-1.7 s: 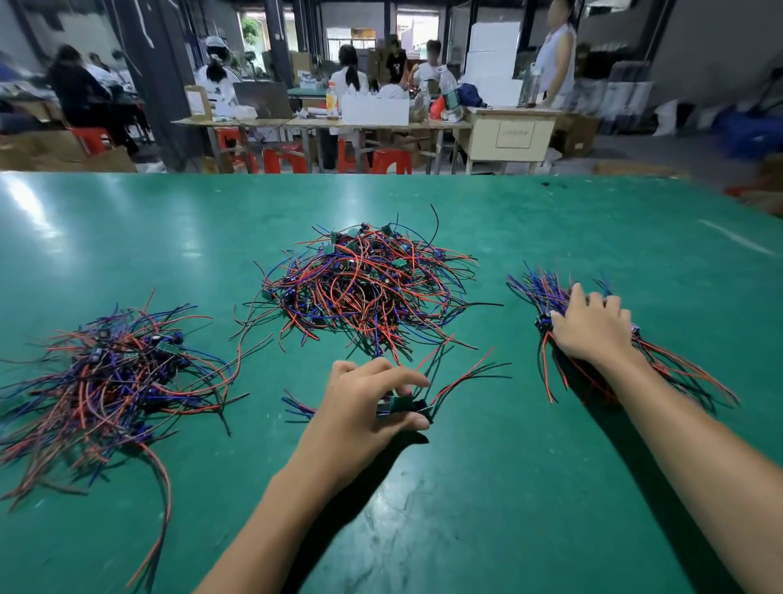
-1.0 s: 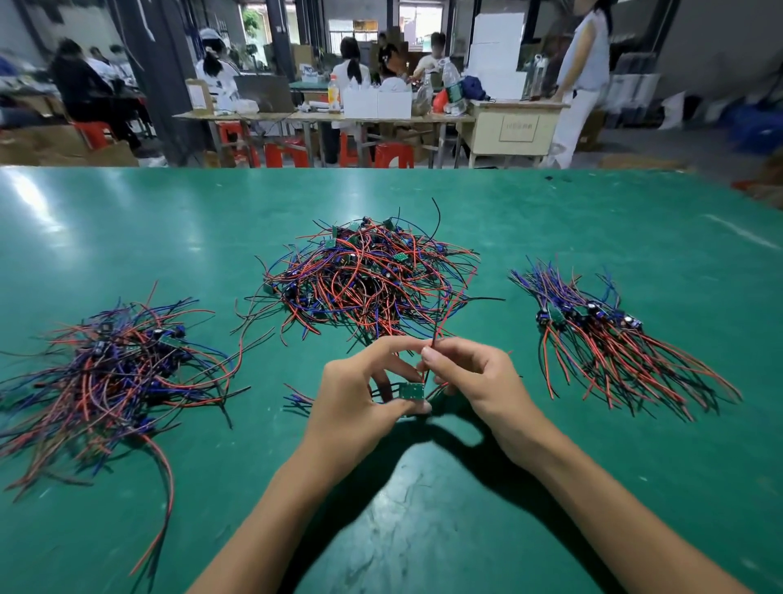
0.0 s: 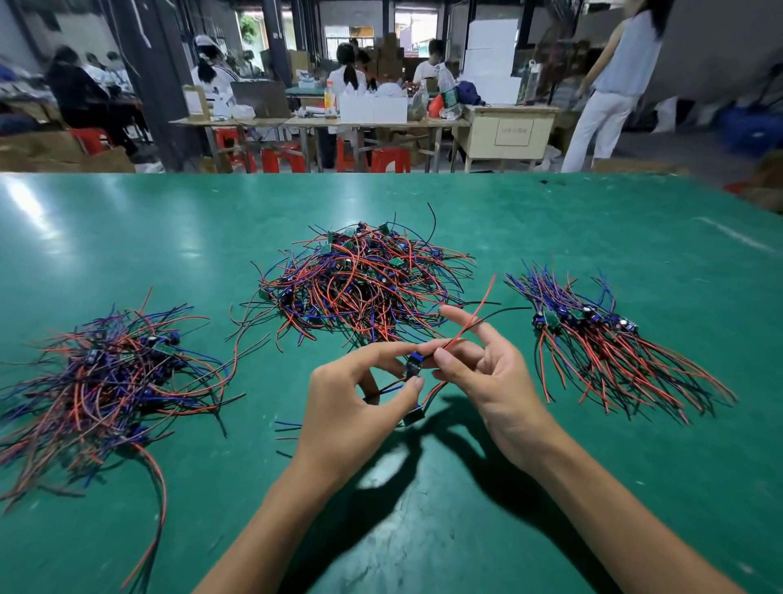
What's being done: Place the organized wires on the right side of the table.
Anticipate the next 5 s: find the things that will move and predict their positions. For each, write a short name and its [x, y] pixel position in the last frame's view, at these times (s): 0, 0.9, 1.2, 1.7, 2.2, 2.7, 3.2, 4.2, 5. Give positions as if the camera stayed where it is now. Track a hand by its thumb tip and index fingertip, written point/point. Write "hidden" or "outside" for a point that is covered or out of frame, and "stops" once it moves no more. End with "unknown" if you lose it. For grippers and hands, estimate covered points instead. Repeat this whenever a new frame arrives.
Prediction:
small circuit board with red, black and blue wires: [414, 363] [419, 373] [419, 375] [422, 386] [437, 409] [409, 380] [449, 418] [411, 386] hidden
left hand: [421, 380]/[425, 348] [422, 370]/[429, 372] [420, 370]/[427, 372] [432, 386]/[431, 397] [439, 417]/[434, 427] [409, 380]/[411, 399] [448, 429]/[442, 439] [406, 349]/[427, 371] [119, 359]/[83, 360]
right hand: [436, 351]/[439, 311] [426, 361]/[426, 360] [422, 358]/[421, 359] [441, 343]/[418, 354] [485, 337]/[474, 336] [411, 366]/[385, 362] [494, 331]/[487, 329] [448, 335]/[432, 333] [398, 419]/[396, 401]

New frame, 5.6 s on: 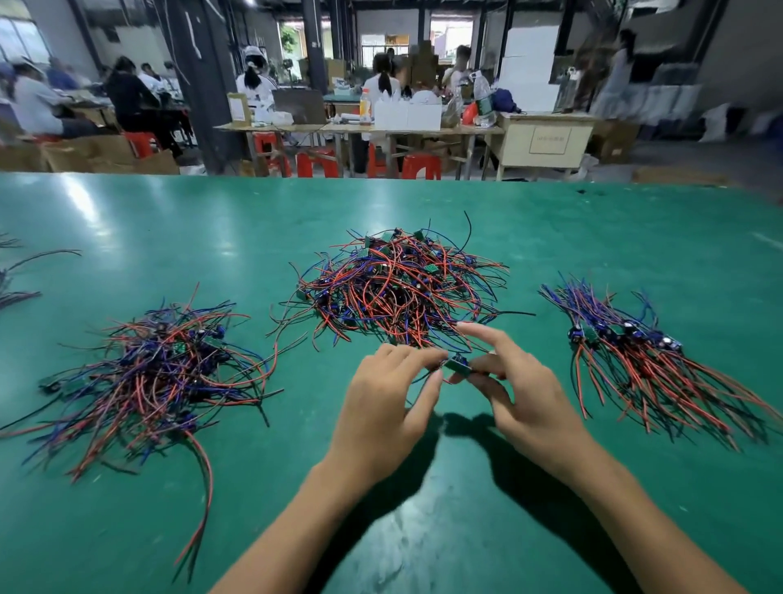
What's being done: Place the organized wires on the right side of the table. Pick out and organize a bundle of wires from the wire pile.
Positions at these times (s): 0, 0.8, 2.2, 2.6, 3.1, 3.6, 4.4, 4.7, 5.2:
small circuit board with red, black and blue wires: [456, 365] [444, 362] [446, 425] [437, 433] [450, 450] [444, 436] [445, 409] [404, 358] [442, 366]
left hand: [440, 374]/[443, 354] [412, 367]/[416, 365] [454, 402]/[460, 407] [450, 397]/[466, 412] [471, 424]/[473, 452] [460, 414]/[464, 444] [451, 390]/[470, 394] [388, 352]/[402, 342] [426, 378]/[421, 362]
right hand: [471, 377]/[457, 327] [450, 364]/[441, 371] [448, 372]/[445, 377] [442, 380]/[428, 384] [476, 361]/[460, 373] [459, 362]/[439, 376] [495, 338]/[480, 334] [400, 414]/[407, 379] [468, 344]/[452, 360]

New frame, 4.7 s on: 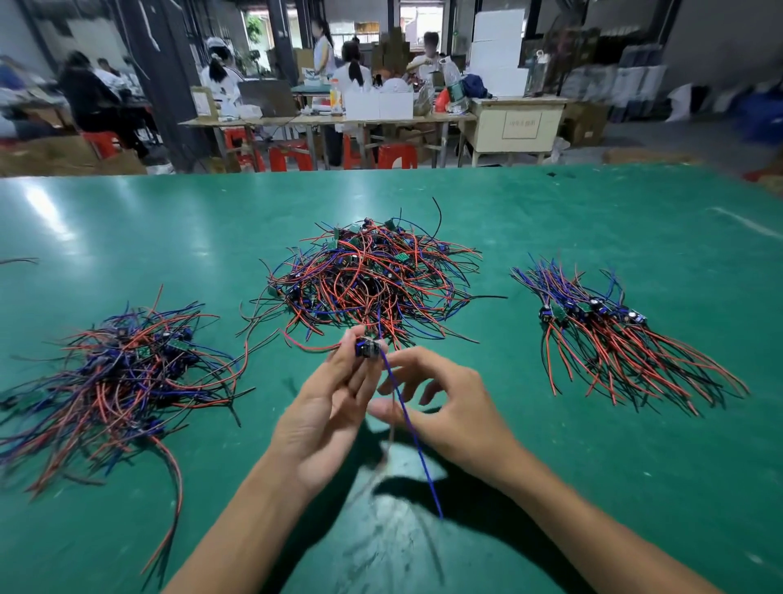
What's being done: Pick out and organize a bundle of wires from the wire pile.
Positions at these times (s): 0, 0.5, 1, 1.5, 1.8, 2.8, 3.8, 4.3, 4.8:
small circuit board with red, black and blue wires: [366, 348] [404, 353] [431, 403] [405, 408] [405, 409] [402, 412] [394, 389] [379, 365] [390, 363]
left hand: [353, 343]/[367, 332] [391, 367]/[387, 351] [420, 367]/[432, 367] [413, 379]/[421, 382] [412, 380]/[422, 380] [411, 386]/[416, 385] [397, 363]/[407, 364] [368, 344]/[380, 345] [372, 352]/[380, 343]
right hand: [368, 404]/[376, 369] [433, 330]/[420, 347] [426, 357]/[427, 380] [413, 358]/[412, 372] [424, 354]/[419, 369] [412, 363]/[389, 374] [437, 343]/[419, 357] [397, 372]/[392, 402] [409, 372]/[414, 361]

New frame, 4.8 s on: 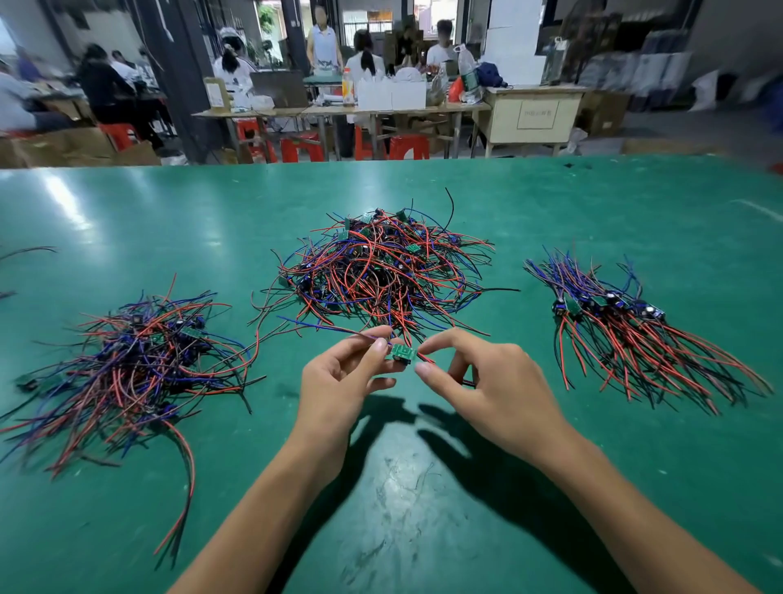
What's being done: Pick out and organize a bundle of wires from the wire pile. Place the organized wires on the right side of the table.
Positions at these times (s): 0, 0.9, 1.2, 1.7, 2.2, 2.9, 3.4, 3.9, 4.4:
small circuit board with red, black and blue wires: [401, 354] [423, 327] [499, 309] [612, 298] hidden hidden hidden hidden hidden
small circuit board with red, black and blue wires: hidden hidden hidden hidden hidden [411, 316] [423, 325] [423, 349] [404, 329]
left hand: [383, 343]/[391, 333] [395, 344]/[406, 340] [389, 352]/[407, 347] [392, 359]/[408, 357] [381, 356]/[399, 356] [379, 355]/[396, 355] [388, 361]/[388, 322] [409, 360]/[411, 355] [380, 342]/[385, 335]
right hand: [421, 363]/[426, 352] [446, 324]/[437, 328] [501, 300]/[478, 299] [605, 263]/[605, 262] [418, 318]/[431, 321] [433, 316]/[443, 325] [511, 266]/[505, 281] [517, 242]/[511, 260] [449, 297]/[469, 294]

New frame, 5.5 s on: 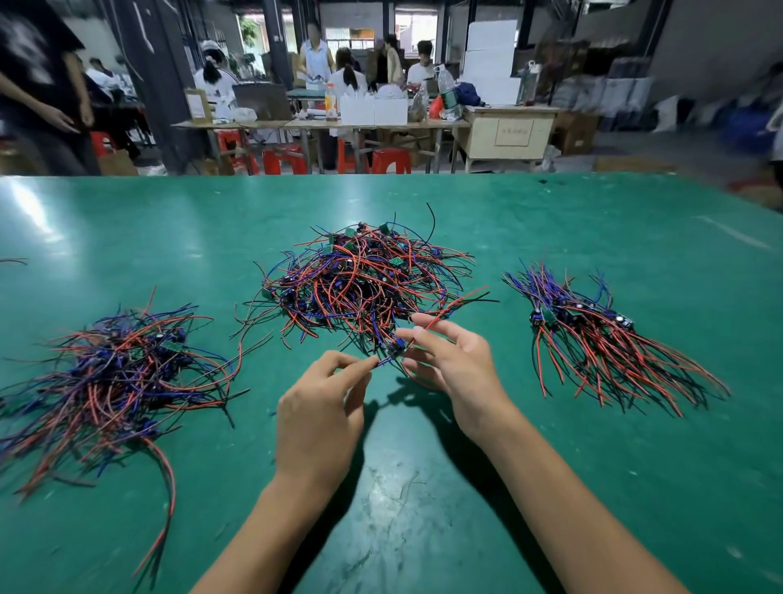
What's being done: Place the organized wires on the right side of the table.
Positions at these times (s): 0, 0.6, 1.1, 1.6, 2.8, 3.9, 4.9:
small circuit board with red, black and blue wires: [398, 345] [427, 349] [384, 392] [374, 402] [376, 417] [349, 351] [390, 387]
left hand: [364, 386]/[378, 359] [374, 381]/[387, 371] [375, 384]/[390, 371] [377, 378]/[391, 387] [388, 393]/[394, 409] [336, 342]/[350, 344] [390, 376]/[391, 362]
right hand: [403, 330]/[407, 321] [435, 329]/[437, 315] [387, 350]/[377, 348] [378, 357]/[362, 368] [391, 353]/[369, 362] [364, 345]/[364, 347] [375, 349]/[376, 353]

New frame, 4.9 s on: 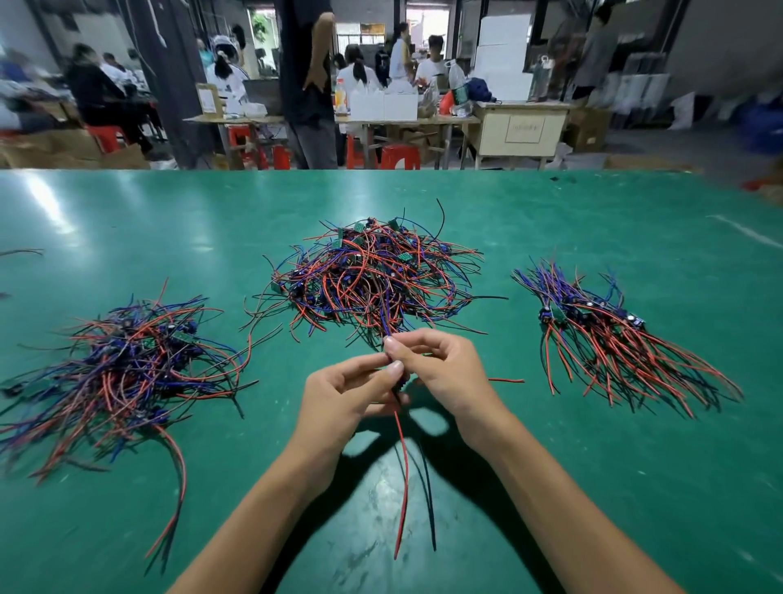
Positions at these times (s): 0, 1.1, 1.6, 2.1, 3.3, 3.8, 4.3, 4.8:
small circuit board with red, black and blue wires: [398, 381] [386, 397] [401, 426] [394, 401] [428, 338] [447, 349] [588, 324] hidden
left hand: [398, 370]/[399, 356] [384, 376]/[398, 383] [411, 405]/[419, 414] [397, 377]/[412, 386] [387, 361]/[412, 377] [401, 376]/[410, 379] [380, 364]/[398, 370] [370, 362]/[389, 364]
right hand: [384, 342]/[384, 346] [383, 354]/[365, 363] [434, 329]/[416, 334] [396, 341]/[378, 359] [443, 301]/[433, 313] [461, 304]/[436, 304] [564, 303]/[580, 290] [408, 293]/[416, 291]

